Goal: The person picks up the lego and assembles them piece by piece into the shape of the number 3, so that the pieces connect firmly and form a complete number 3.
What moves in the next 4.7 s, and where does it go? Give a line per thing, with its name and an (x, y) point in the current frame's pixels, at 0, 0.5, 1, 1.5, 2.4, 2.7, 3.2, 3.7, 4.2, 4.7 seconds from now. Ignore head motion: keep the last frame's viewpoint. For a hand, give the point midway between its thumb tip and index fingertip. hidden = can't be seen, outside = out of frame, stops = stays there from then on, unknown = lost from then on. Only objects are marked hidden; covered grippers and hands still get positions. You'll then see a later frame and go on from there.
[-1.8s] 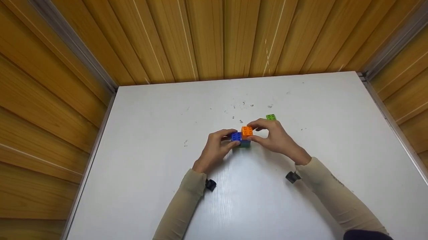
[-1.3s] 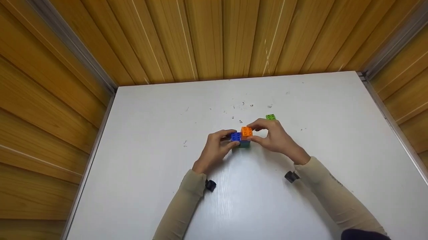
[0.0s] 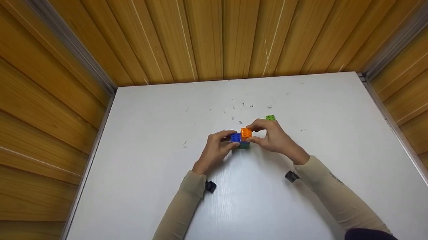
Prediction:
right hand: (249, 137) (249, 137) (249, 136) (250, 136) (255, 134) (258, 133) (263, 131) (270, 127) (274, 125) (276, 128)

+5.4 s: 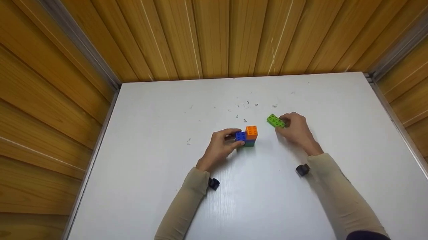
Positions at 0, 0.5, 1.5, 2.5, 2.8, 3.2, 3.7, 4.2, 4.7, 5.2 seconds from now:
lime green flat lego plate: (276, 121) (274, 119) (263, 122) (249, 128) stops
right hand: (282, 125) (281, 123) (268, 126) (256, 131) (255, 133) stops

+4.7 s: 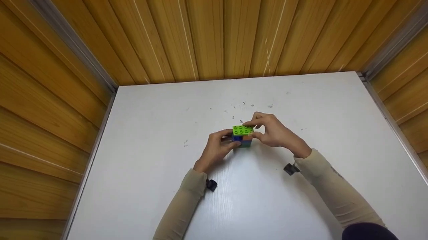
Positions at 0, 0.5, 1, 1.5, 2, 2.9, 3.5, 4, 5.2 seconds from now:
blue and green lego stack: (243, 142) (243, 142) (242, 142) (242, 142) (243, 142) (242, 139) (245, 133) stops
orange lego brick: (247, 138) (248, 138) (247, 138) (247, 138) (247, 137) (246, 128) (245, 119) (245, 119) (245, 123)
lime green flat lego plate: (243, 130) (244, 130) (243, 130) (243, 130) (242, 130) (241, 119) (240, 113) (239, 113) (240, 117)
left hand: (243, 139) (241, 140) (240, 139) (240, 139) (239, 139) (238, 134) (239, 129) stops
right hand: (249, 134) (249, 134) (251, 132) (252, 136) (253, 139) (252, 132) (253, 125) (252, 125) (252, 128)

